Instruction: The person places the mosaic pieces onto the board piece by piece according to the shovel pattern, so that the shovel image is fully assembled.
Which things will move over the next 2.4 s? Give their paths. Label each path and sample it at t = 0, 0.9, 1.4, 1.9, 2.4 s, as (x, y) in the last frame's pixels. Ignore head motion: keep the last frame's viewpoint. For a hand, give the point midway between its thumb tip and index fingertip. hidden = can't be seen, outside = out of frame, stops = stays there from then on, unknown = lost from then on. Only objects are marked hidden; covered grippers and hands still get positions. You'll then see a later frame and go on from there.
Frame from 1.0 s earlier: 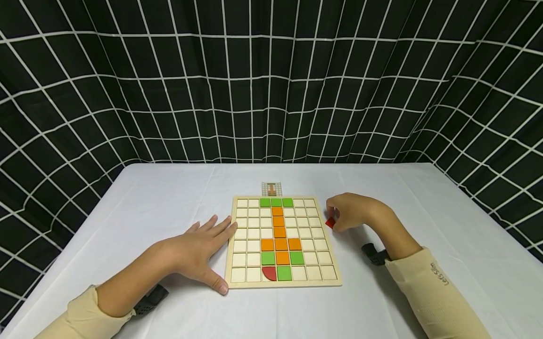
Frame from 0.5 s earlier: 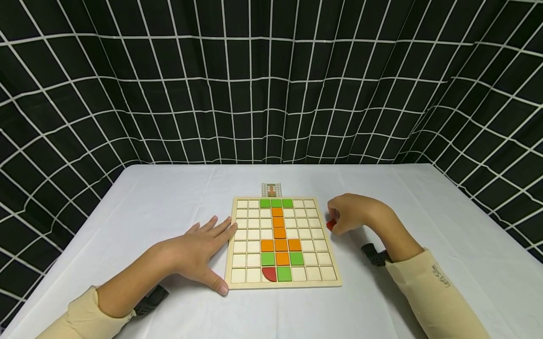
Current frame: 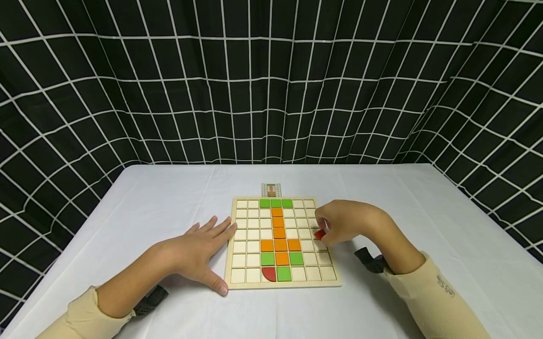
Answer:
red quarter-circle mosaic piece: (320, 234) (300, 269) (296, 272) (295, 272) hidden
right hand: (331, 238) (314, 268) (306, 275) (299, 273) (306, 272)

